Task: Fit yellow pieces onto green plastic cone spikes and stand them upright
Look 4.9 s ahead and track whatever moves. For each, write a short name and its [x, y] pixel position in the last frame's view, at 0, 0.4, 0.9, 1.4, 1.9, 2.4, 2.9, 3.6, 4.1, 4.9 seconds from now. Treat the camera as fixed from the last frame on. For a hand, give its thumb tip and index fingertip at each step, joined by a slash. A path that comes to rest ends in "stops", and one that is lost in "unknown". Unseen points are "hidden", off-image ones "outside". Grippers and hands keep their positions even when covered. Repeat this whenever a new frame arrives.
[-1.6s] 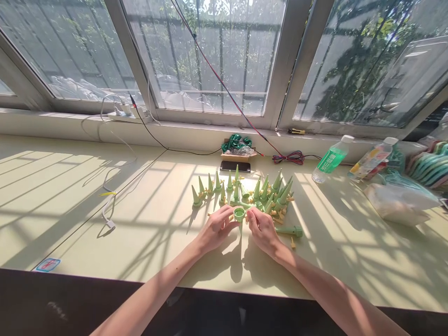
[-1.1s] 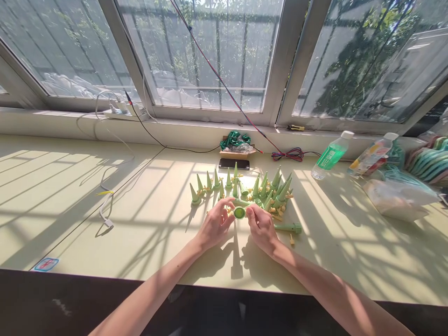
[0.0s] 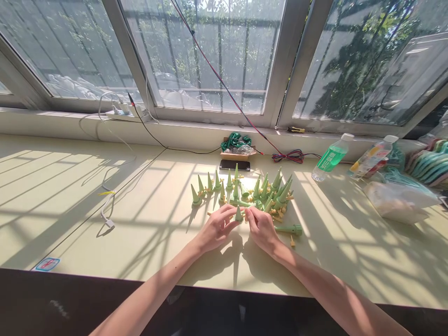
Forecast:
green plastic cone spike: [239, 214] [242, 210] [241, 223] [240, 215] [239, 213] [238, 218] [239, 215] [239, 214] [239, 219] [240, 222]
left hand: [239, 222]/[246, 213] [236, 209]/[236, 217] [240, 219]/[237, 218] [239, 220]/[242, 209] [230, 208]/[237, 228] [236, 214]/[235, 230] [240, 226]/[243, 218] [237, 211]/[237, 228] [239, 214]/[233, 230] [240, 220]/[242, 213]

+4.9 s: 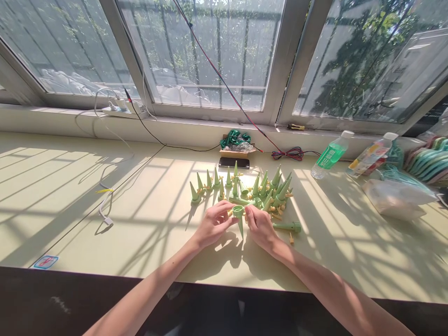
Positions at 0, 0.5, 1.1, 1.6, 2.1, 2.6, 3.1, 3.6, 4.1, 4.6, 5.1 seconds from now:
green plastic cone spike: [239, 219] [235, 221] [232, 224] [235, 212] [227, 213] [233, 213] [234, 217] stops
small yellow plastic valve: [244, 211] [241, 212] hidden hidden [238, 216] [241, 218] [242, 222] [242, 222] [242, 222] hidden hidden
left hand: [239, 218]/[241, 210] [238, 211]/[239, 203] [238, 211]/[236, 205] [237, 212]/[237, 202] [235, 218]/[232, 220] [236, 219]/[232, 221] [214, 214]/[214, 209] [223, 211]/[223, 211] [221, 205]/[223, 209] [235, 210]/[238, 212] [235, 215]/[234, 209]
right hand: [246, 207]/[251, 222] [242, 208]/[245, 222] [238, 214]/[242, 224] [243, 206]/[250, 222] [243, 205]/[246, 223] [244, 204]/[246, 221] [244, 205]/[247, 222] [244, 205]/[247, 222] [244, 205]/[249, 221] [250, 207]/[244, 209] [251, 207]/[246, 212]

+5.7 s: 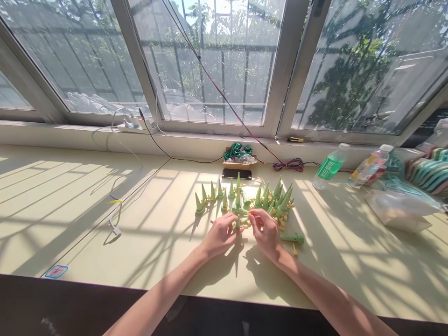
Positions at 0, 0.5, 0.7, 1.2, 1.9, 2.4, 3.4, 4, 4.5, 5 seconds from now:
green plastic cone spike: [237, 224] [237, 221] [231, 214] [231, 213] [233, 215] [233, 216] [236, 218] stops
left hand: [242, 228]/[240, 231] [242, 226]/[241, 228] [240, 218]/[237, 219] [240, 216]/[237, 217] [241, 220]/[239, 222] [240, 220]/[239, 222] [242, 222]/[244, 222] [242, 222]/[241, 223] [242, 222]/[242, 219] [242, 224]/[242, 224]
right hand: [251, 216]/[249, 216] [249, 217]/[247, 219] [249, 216]/[247, 218] [250, 216]/[247, 216] [246, 220]/[241, 221] [245, 220]/[241, 222] [248, 217]/[250, 231] [244, 220]/[245, 228] [244, 221]/[243, 223] [246, 218]/[250, 235]

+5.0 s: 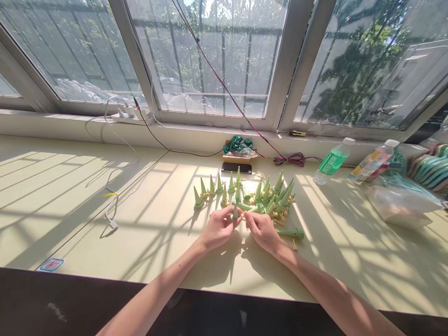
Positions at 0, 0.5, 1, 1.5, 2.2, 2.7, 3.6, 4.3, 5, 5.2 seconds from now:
green plastic cone spike: [235, 212] [234, 212] [232, 210] [235, 213] [235, 217] [231, 220] [237, 221] [209, 201] [212, 201] [214, 204]
left hand: [242, 218]/[241, 219] [240, 217]/[240, 218] [242, 215]/[240, 215] [243, 220]/[242, 220] [242, 218]/[246, 216] [242, 220]/[245, 219] [242, 222]/[245, 223] [218, 203]/[215, 203] [219, 212]/[215, 214] [221, 218]/[219, 221]
right hand: [246, 213]/[249, 230] [244, 215]/[247, 226] [243, 215]/[243, 219] [245, 214]/[251, 228] [244, 215]/[243, 218] [245, 217]/[247, 224] [247, 213]/[252, 228] [244, 215]/[250, 232] stops

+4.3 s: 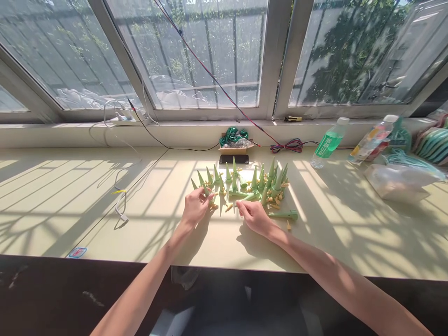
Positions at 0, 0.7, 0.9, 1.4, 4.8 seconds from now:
left hand: [214, 193]/[212, 194] [215, 201]/[212, 203] [219, 207]/[217, 209] [229, 213]/[229, 217] [231, 190]/[229, 185]
right hand: [238, 202]/[245, 217] [236, 205]/[244, 218] [235, 206]/[244, 218] [231, 215]/[243, 224] [234, 213]/[245, 219]

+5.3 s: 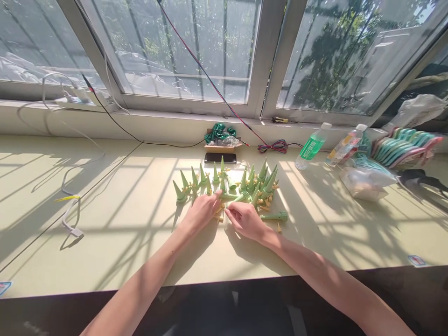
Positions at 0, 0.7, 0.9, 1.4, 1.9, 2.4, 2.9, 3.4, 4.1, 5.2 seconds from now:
small yellow plastic valve: [223, 207] [221, 210] [221, 211] [220, 213] [222, 208] [228, 198] [228, 198] [228, 199] stops
left hand: [217, 201]/[220, 193] [217, 200]/[218, 194] [217, 199]/[217, 194] [221, 200]/[218, 198] [224, 200]/[221, 196] [219, 190]/[219, 196] [228, 197]/[222, 203] [225, 200]/[223, 200] [225, 205]/[224, 205] [229, 206]/[220, 206]
right hand: [227, 211]/[234, 219] [225, 214]/[221, 212] [225, 214]/[216, 211] [227, 216]/[218, 215] [227, 213]/[219, 214] [232, 202]/[225, 201] [234, 200]/[228, 199] [233, 201]/[228, 201] [236, 202]/[229, 204] [233, 202]/[228, 205]

